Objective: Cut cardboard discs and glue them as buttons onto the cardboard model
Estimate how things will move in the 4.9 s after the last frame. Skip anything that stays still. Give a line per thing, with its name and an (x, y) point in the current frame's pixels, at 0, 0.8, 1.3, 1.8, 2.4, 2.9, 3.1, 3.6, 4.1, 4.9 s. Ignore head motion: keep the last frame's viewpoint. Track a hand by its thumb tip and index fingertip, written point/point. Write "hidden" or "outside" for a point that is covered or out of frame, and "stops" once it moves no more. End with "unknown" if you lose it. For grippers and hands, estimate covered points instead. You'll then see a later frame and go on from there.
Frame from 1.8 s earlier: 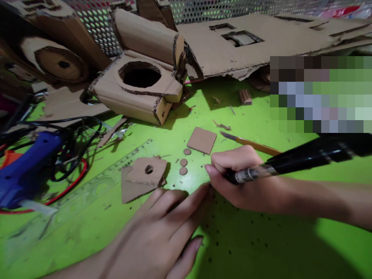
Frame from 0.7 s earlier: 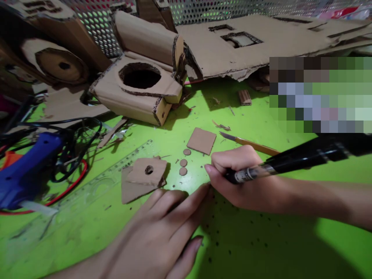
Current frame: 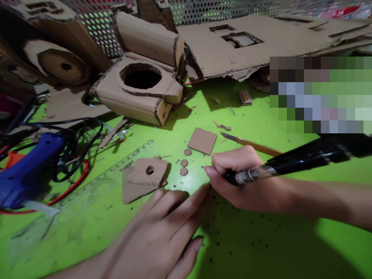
black pen: (294, 160) (293, 161) (294, 161) (294, 161) (287, 150) (285, 154) (286, 154) (285, 153) (286, 154) (288, 155)
left hand: (202, 231)/(209, 209) (203, 231)/(211, 207) (202, 228)/(210, 209) (199, 231)/(210, 209) (197, 232)/(218, 197) (197, 231)/(214, 201) (196, 231)/(216, 198) (198, 232)/(217, 195) (199, 231)/(214, 198) (198, 231)/(213, 202)
right hand: (210, 172)/(238, 189) (210, 172)/(237, 189) (209, 172)/(236, 189) (210, 171)/(237, 188) (208, 168)/(238, 181) (207, 170)/(236, 184) stops

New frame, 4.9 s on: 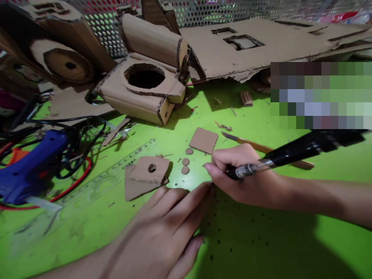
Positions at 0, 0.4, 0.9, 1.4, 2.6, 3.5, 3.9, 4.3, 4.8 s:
left hand: (199, 228)/(214, 200) (199, 227)/(216, 200) (196, 226)/(216, 195) (196, 227)/(214, 201) (198, 225)/(217, 197) (197, 229)/(217, 198) (198, 229)/(218, 194) stops

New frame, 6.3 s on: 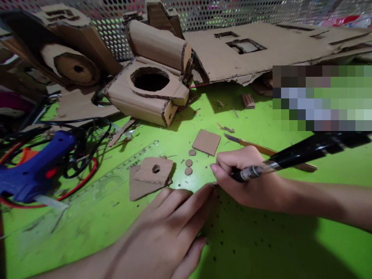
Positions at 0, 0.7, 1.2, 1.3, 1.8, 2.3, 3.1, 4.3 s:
black pen: (291, 157) (292, 157) (290, 152) (291, 154) (300, 153) (263, 224) (243, 210) (274, 219)
small cardboard disc: (216, 187) (216, 187) (216, 187) (216, 186) (215, 186) (215, 190) (215, 188) (216, 195)
small cardboard disc: (188, 171) (188, 171) (188, 171) (188, 171) (188, 171) (188, 171) hidden (190, 183)
left hand: (200, 228)/(219, 201) (204, 230)/(219, 199) (206, 232)/(222, 197) (207, 230)/(221, 198) (200, 230)/(215, 197) (196, 224)/(204, 194) (197, 211)/(200, 187) (201, 211)/(211, 193)
right hand: (215, 170)/(241, 184) (215, 170)/(241, 186) (215, 167)/(244, 185) (215, 168)/(241, 184) (209, 154)/(224, 169) (221, 193)/(220, 184) (220, 182)/(223, 180) (218, 174)/(219, 174)

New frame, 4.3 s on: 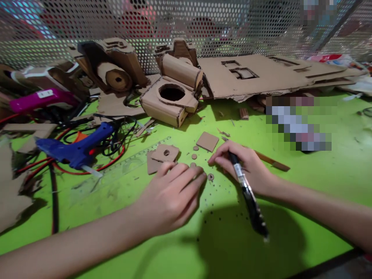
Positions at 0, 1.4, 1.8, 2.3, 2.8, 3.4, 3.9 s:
black pen: (248, 194) (245, 172) (239, 173) (238, 175) (240, 175) (237, 168) (241, 171)
left hand: (198, 187)/(207, 177) (190, 202)/(198, 198) (189, 201)/(196, 202) (190, 203)/(199, 196) (189, 204)/(200, 197) (193, 205)/(202, 194) (198, 202)/(206, 185)
right hand: (213, 162)/(213, 163) (199, 170)/(223, 180) (200, 170)/(219, 180) (200, 171)/(219, 181) (200, 171)/(219, 180) (201, 166)/(221, 178) (201, 169)/(222, 179)

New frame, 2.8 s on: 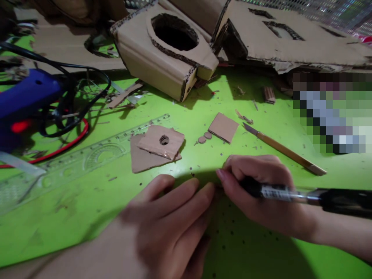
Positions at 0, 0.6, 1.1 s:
black pen: (302, 196) (304, 186) (304, 189)
left hand: (204, 226)/(217, 211) (211, 228)/(219, 206) (219, 226)/(229, 195)
right hand: (218, 172)/(255, 195) (223, 167)/(264, 194) (220, 170)/(259, 193)

